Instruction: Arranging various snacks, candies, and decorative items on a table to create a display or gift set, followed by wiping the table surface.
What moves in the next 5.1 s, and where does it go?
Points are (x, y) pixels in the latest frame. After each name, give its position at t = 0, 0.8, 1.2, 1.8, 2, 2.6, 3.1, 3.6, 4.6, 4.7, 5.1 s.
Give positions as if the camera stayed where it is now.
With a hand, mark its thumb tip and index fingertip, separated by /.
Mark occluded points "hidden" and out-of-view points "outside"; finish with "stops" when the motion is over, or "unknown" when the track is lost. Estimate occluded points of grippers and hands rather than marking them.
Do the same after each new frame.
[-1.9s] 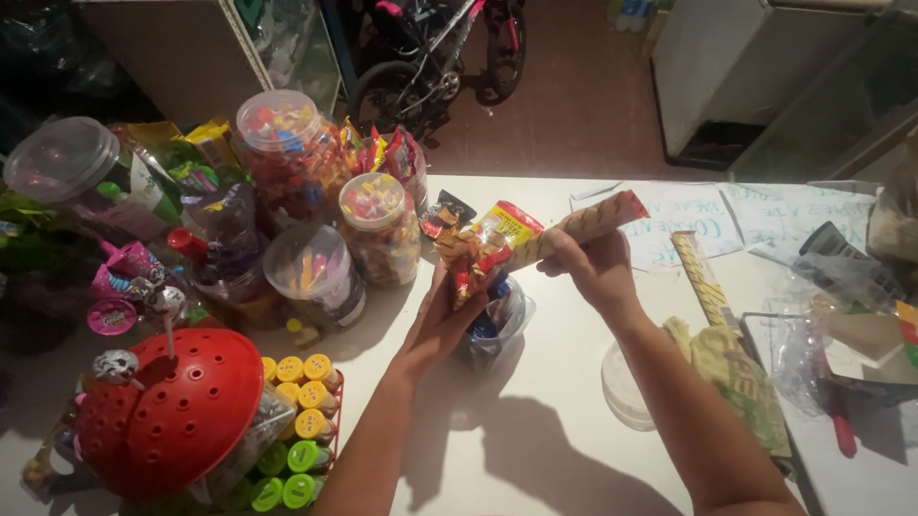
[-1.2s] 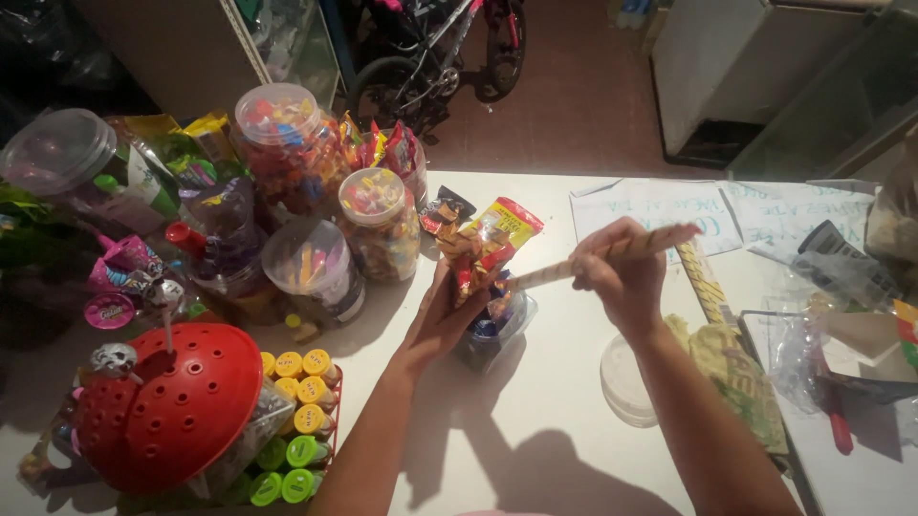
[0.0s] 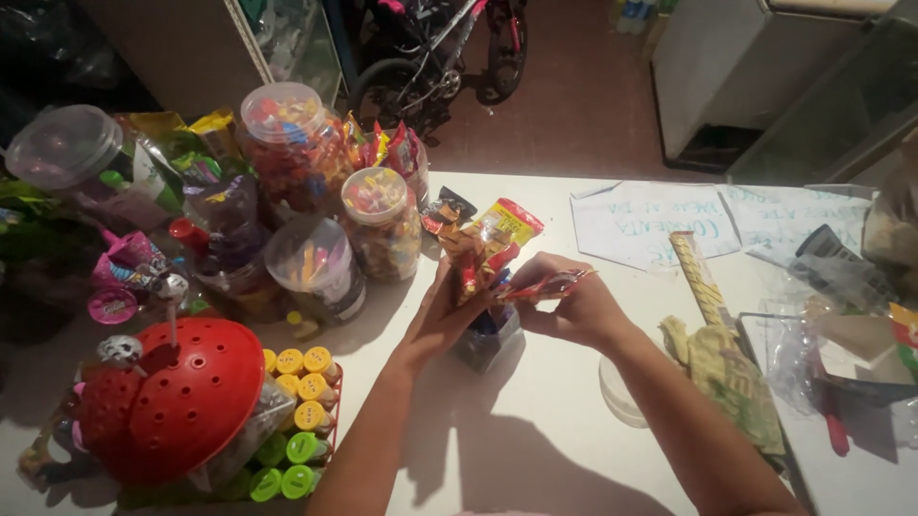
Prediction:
long red and gold wafer bar: (536, 290) (505, 271) hidden hidden hidden hidden hidden hidden hidden hidden hidden
long red and gold wafer bar: (701, 282) (701, 282) (701, 282) (701, 282) (701, 282) (700, 266) (716, 248) (587, 313) (531, 323) stops
clear plastic jar of snack bars: (485, 330) (507, 338) (506, 340) (517, 337) (535, 320) (572, 316) (519, 328) (522, 342) (554, 339) (540, 336) (509, 365)
left hand: (501, 290)/(487, 243) (511, 301)/(473, 253) (504, 300)/(470, 249) (519, 291)/(479, 261) (514, 300)/(476, 256) (519, 307)/(482, 261) (515, 311)/(480, 245) (508, 316)/(477, 245) (535, 373)/(482, 244) (535, 392)/(484, 252) (509, 387)/(467, 290)
right hand: (517, 311)/(510, 285) (495, 310)/(504, 283) (466, 308)/(477, 220) (472, 275)/(449, 229) (565, 254)/(555, 195) (696, 296)/(715, 278) (686, 280)/(721, 265) (533, 335)/(553, 299) (501, 339)/(512, 305) (511, 348)/(531, 306) (509, 409)/(526, 343)

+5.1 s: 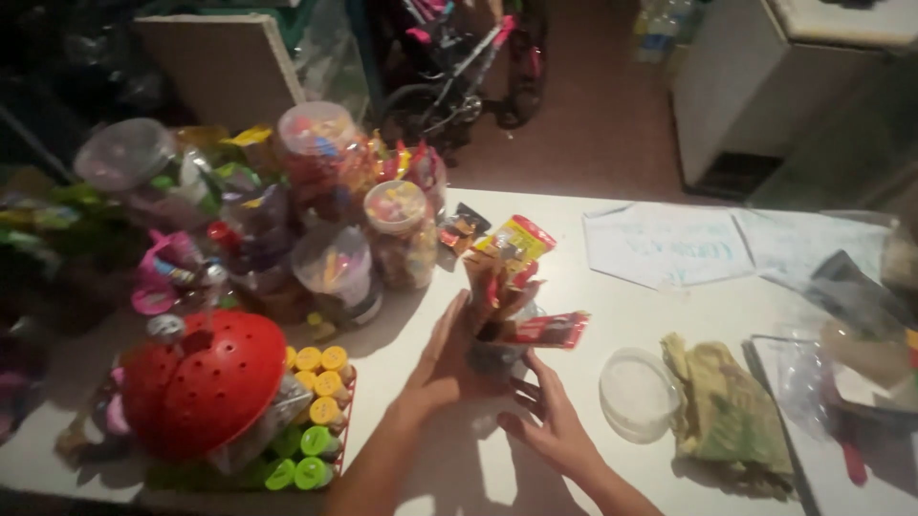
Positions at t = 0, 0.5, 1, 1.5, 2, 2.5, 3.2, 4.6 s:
long red and gold wafer bar: (531, 331) (500, 274) (439, 249) stops
clear plastic jar of snack bars: (496, 348) (431, 345) (394, 340) (407, 324) stops
round translucent plastic lid: (640, 393) (640, 393) (640, 393) (640, 393) (627, 384) (504, 421) (375, 372) (331, 240)
left hand: (506, 388)/(471, 295) (497, 427)/(427, 367) (465, 410)/(400, 351) (461, 404)/(430, 378) (514, 427)/(514, 406) (506, 470)/(491, 382) (428, 421)/(374, 334) (361, 258)/(306, 220)
right hand: (507, 413)/(527, 351) (487, 341)/(477, 318) (444, 315)/(428, 298) (557, 417)/(559, 330) (621, 416)/(619, 374) (524, 446)/(517, 413) (506, 437)/(517, 386) (511, 446)/(513, 392)

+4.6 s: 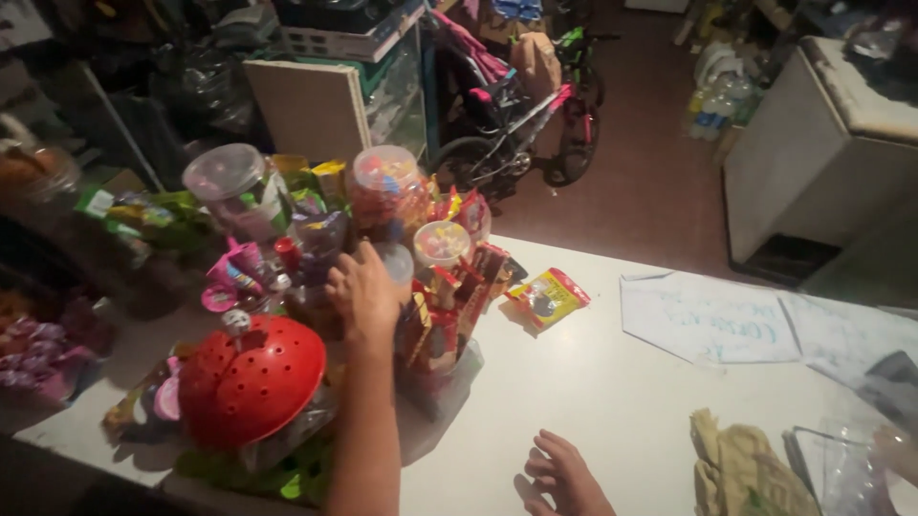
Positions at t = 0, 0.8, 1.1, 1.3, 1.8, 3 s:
yellow-green cleaning cloth: (743, 470) (743, 470) (743, 470) (743, 470) (669, 453) (674, 419)
yellow and red snack packet: (546, 298) (546, 298) (546, 298) (546, 298) (546, 298) (530, 264)
small black snack packet: (506, 275) (506, 275) (506, 275) (506, 275) (506, 275) (512, 255)
left hand: (406, 288)/(363, 247) (566, 424)/(537, 427) (581, 487)/(559, 438) (562, 476)/(551, 424) (578, 332)/(554, 288) (547, 269)/(513, 266)
right hand: (526, 502)/(535, 444) (565, 475)/(563, 490) (585, 479)/(605, 446) (673, 451)/(715, 410) (607, 460)/(604, 426) (606, 448)/(605, 417)

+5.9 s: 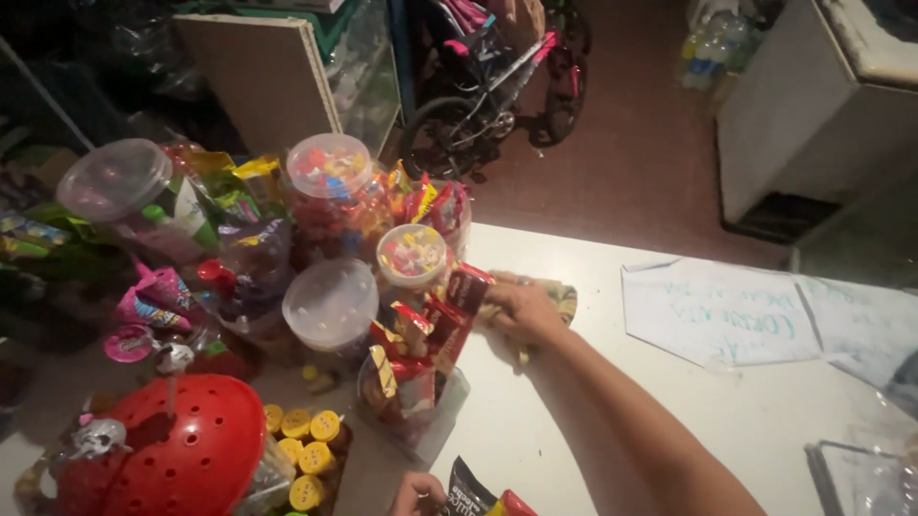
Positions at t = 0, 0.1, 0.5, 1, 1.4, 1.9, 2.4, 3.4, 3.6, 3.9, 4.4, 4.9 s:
yellow-green cleaning cloth: (531, 308) (527, 323) (560, 425) outside (660, 444) outside outside (607, 510) stops
yellow and red snack packet: hidden (508, 514) outside outside outside (605, 427) (576, 410) (566, 330) (546, 296) (516, 288) (508, 267) (513, 262)
small black snack packet: hidden (468, 497) outside (433, 469) (475, 465) (554, 392) (531, 382) (529, 393) (533, 392) (533, 393) (534, 390) (538, 387)
right hand: (493, 309)/(471, 301) (494, 330)/(472, 320) (543, 436)/(516, 416) outside (619, 450)/(620, 424) outside outside (581, 305)/(574, 307) (544, 271)/(539, 274) (503, 264)/(498, 259) (504, 303)/(487, 283) (528, 346)/(514, 311)

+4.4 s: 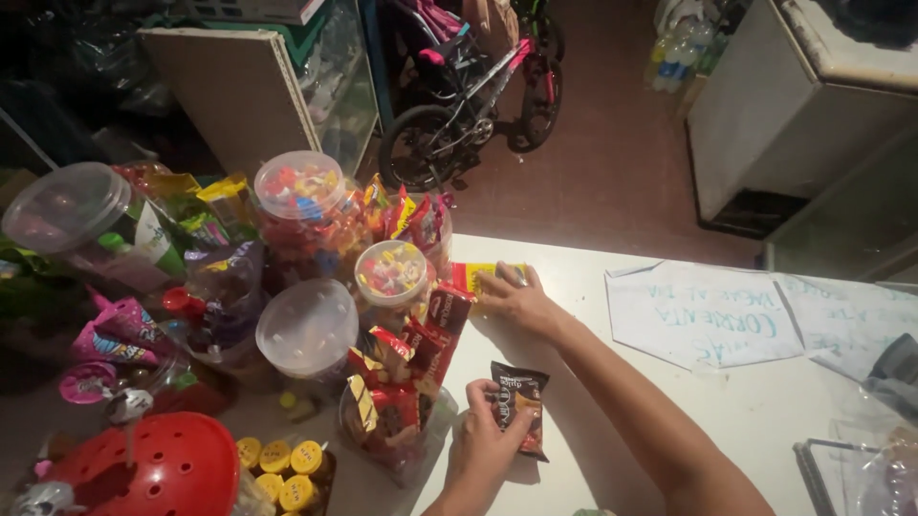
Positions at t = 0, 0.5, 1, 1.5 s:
small black snack packet: (519, 409) (522, 405) (503, 325) (482, 334)
left hand: (528, 412)/(497, 395) (531, 419)/(494, 382) (523, 408)/(497, 393) (528, 412)/(520, 411)
right hand: (485, 318)/(467, 298) (511, 364)/(496, 327) (518, 312)/(525, 304) (491, 326)/(503, 307)

